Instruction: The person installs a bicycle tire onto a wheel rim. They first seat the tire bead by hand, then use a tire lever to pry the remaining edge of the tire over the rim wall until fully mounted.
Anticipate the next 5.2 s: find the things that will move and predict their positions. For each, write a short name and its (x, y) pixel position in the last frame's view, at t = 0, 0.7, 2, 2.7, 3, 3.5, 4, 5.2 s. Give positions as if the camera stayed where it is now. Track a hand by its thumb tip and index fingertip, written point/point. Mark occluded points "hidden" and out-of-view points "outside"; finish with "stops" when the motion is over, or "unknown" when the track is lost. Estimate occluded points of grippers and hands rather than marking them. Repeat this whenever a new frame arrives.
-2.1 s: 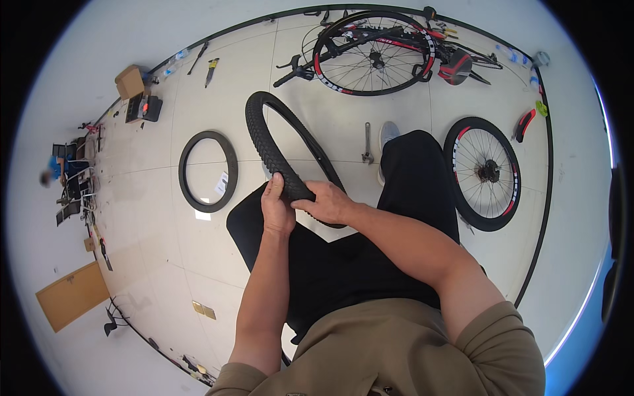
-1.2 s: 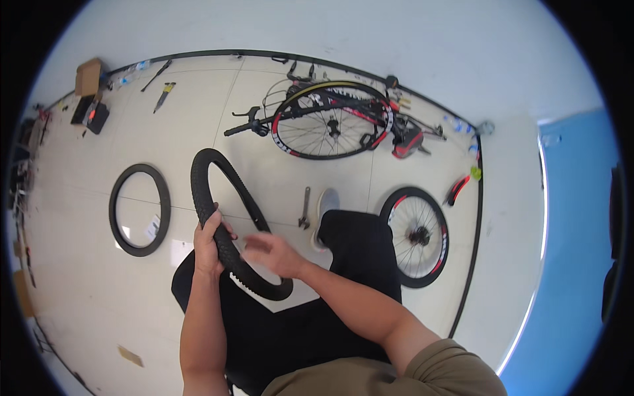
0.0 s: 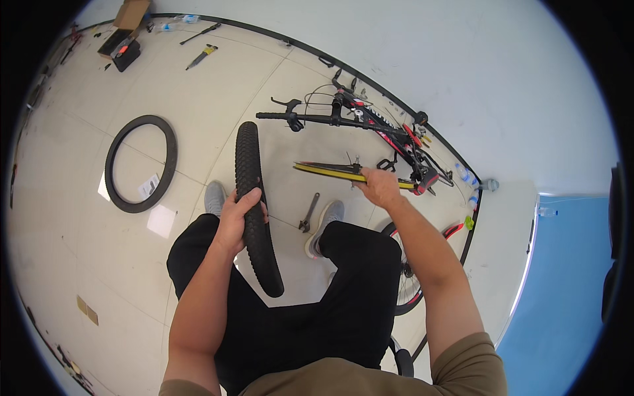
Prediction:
black knobby bicycle tire: (255, 208) (252, 213) (265, 233) stops
spoked wheel rim with yellow tape: (354, 174) (331, 171) (376, 212) (372, 273) (377, 289) (366, 268) (364, 257) (376, 259)
left hand: (256, 187)/(260, 182) (253, 184)/(256, 183) (257, 240)/(216, 205) (253, 249)/(214, 215) (253, 247)/(216, 215) (258, 250)/(226, 216) (255, 248)/(223, 215) (262, 248)/(228, 215)
right hand: (355, 184)/(365, 180) (352, 201)/(360, 199) (384, 212)/(387, 210) (384, 303)/(388, 300) (384, 281)/(393, 273) (361, 318)/(365, 314) (368, 302)/(372, 300) (394, 287)/(399, 284)

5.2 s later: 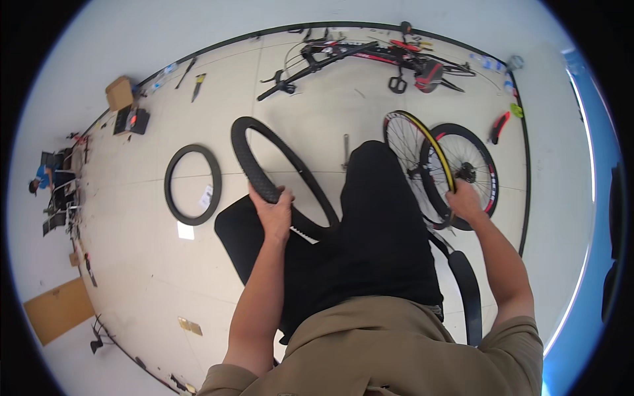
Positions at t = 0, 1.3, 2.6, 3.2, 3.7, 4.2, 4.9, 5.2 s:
spoked wheel rim with yellow tape: (419, 169) (402, 136) (409, 145) (321, 87) (315, 128) (318, 153) (311, 158) (308, 161)
left hand: (288, 190)/(253, 177) (287, 194)/(256, 180) (261, 176)/(257, 178) (272, 171)/(268, 174) (271, 178)/(270, 180) (288, 185)/(283, 187) stops
right hand: (448, 192)/(454, 188) (426, 175)/(430, 174) (433, 167)/(428, 164) (395, 103)/(383, 102) (348, 138)/(344, 138) (339, 160)/(337, 159) (333, 163)/(329, 164) (326, 169)/(326, 168)

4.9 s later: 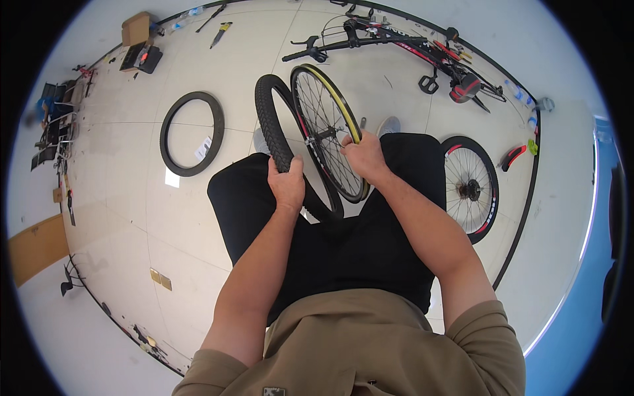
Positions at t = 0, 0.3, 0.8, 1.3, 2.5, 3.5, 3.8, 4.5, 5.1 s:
spoked wheel rim with yellow tape: (329, 133) (325, 136) (323, 137) (323, 135) (318, 139) (301, 141) (303, 141) (296, 149) (295, 148)
left hand: (299, 155)/(293, 155) (298, 155)/(292, 154) (300, 153)/(294, 154) (302, 152)/(296, 155) (301, 150)/(294, 151) (293, 151)/(289, 148) (278, 151)/(278, 149) (250, 136)/(249, 138) (260, 138)/(255, 137)
right hand: (350, 144)/(345, 144) (342, 148)/(342, 148) (340, 145)/(337, 144) (338, 142)/(336, 141) (327, 147)/(329, 147) (307, 161)/(311, 137) (287, 163)/(295, 153) (279, 176)/(284, 164) (282, 179)/(285, 159)

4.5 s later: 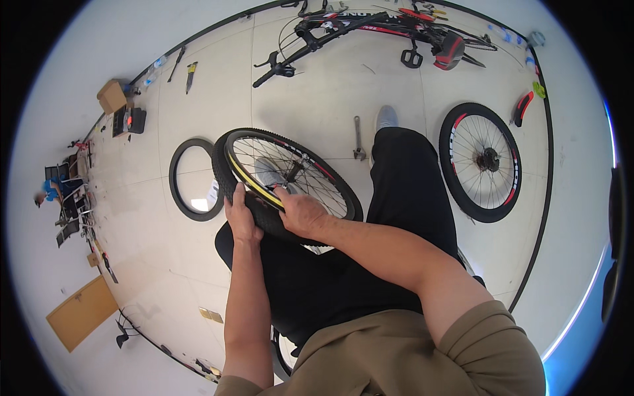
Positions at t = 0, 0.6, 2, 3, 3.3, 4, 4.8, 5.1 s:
black knobby bicycle tire: (287, 186) (285, 186) (289, 185) (290, 185) (283, 185) (293, 168) stops
spoked wheel rim with yellow tape: (289, 180) (288, 180) (291, 178) (293, 180) (290, 178) (303, 163) stops
left hand: (240, 183)/(241, 184) (249, 183)/(246, 182) (247, 181)/(246, 185) (258, 178)/(251, 178) (265, 179)/(258, 178) (310, 150)/(297, 148) (272, 134)/(291, 135) (274, 131)/(287, 131)
right hand: (281, 212)/(282, 198) (285, 214)/(282, 194) (283, 207)/(280, 186) (291, 205)/(289, 191) (295, 206)/(293, 187) (316, 143)/(323, 140) (324, 147)/(321, 127) (327, 150)/(325, 129)

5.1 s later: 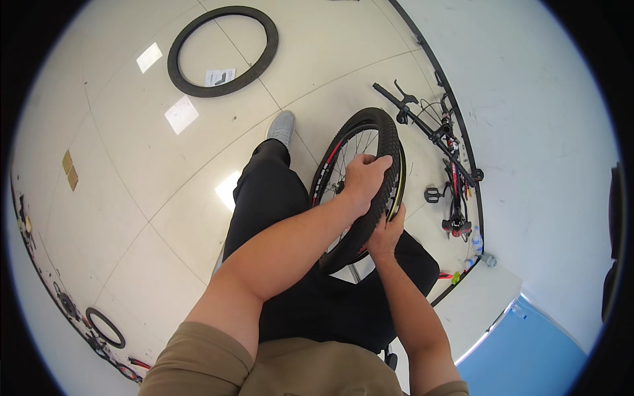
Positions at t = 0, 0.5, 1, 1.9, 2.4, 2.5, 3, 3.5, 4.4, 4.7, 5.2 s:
black knobby bicycle tire: (356, 188) (355, 189) (354, 188) (355, 189) (353, 186) (353, 186) (352, 187) (354, 188) (355, 183) (351, 179) (353, 168)
spoked wheel rim with yellow tape: (357, 187) (356, 188) (357, 191) (354, 189) (353, 187) (353, 187) (352, 188) (353, 189) (355, 183) (352, 178) (362, 168)
left hand: (388, 160)/(381, 162) (393, 166)/(379, 159) (391, 162)/(376, 156) (394, 160)/(384, 162) (387, 153)/(381, 161) (387, 152)/(383, 162) (395, 166)/(378, 164) (399, 172)/(384, 168) (400, 179)/(386, 166) (390, 157)/(375, 146) (376, 141)/(359, 137)
right hand: (383, 207)/(395, 194) (383, 212)/(396, 196) (386, 214)/(395, 205) (372, 210)/(394, 196) (370, 212)/(391, 195) (367, 213)/(389, 196) (367, 212)/(389, 197) (373, 211)/(386, 197) (372, 206)/(391, 194) (372, 194)/(383, 183) (379, 162)/(387, 154)

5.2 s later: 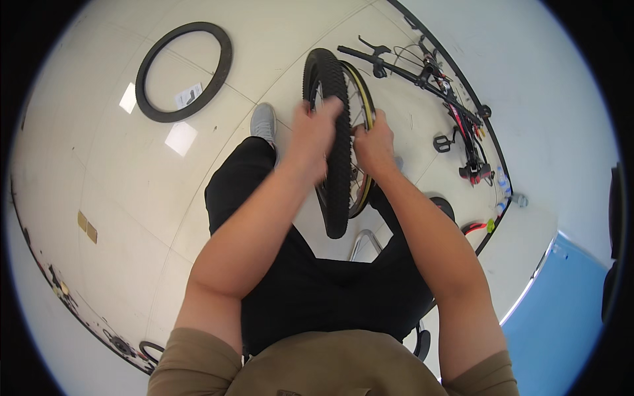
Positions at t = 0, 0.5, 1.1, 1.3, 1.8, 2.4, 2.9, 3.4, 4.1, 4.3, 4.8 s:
black knobby bicycle tire: (328, 143) (334, 135) (339, 139) (340, 139) (343, 138) (348, 151) (342, 160) (328, 164) (322, 168) (321, 167) (313, 166)
spoked wheel rim with yellow tape: (345, 139) (342, 137) (347, 139) (347, 138) (350, 137) (351, 152) (347, 160) (341, 163) stops
left hand: (340, 106)/(326, 108) (371, 155)/(360, 143) (383, 143)/(366, 142) (388, 143)/(371, 140) (392, 137)/(371, 141) (392, 152)/(373, 148) (357, 109)/(364, 124) (311, 95)/(325, 108) (295, 80)/(313, 96) (306, 84)/(311, 93) (292, 89)/(299, 95)
right hand: (360, 127)/(367, 116) (372, 126)/(373, 118) (383, 124)/(381, 119) (384, 124)/(381, 118) (385, 121)/(383, 116) (377, 163)/(383, 157) (372, 185)/(376, 170) (348, 192)/(353, 170) (312, 194)/(318, 170) (314, 195)/(319, 170) (318, 197)/(322, 171)

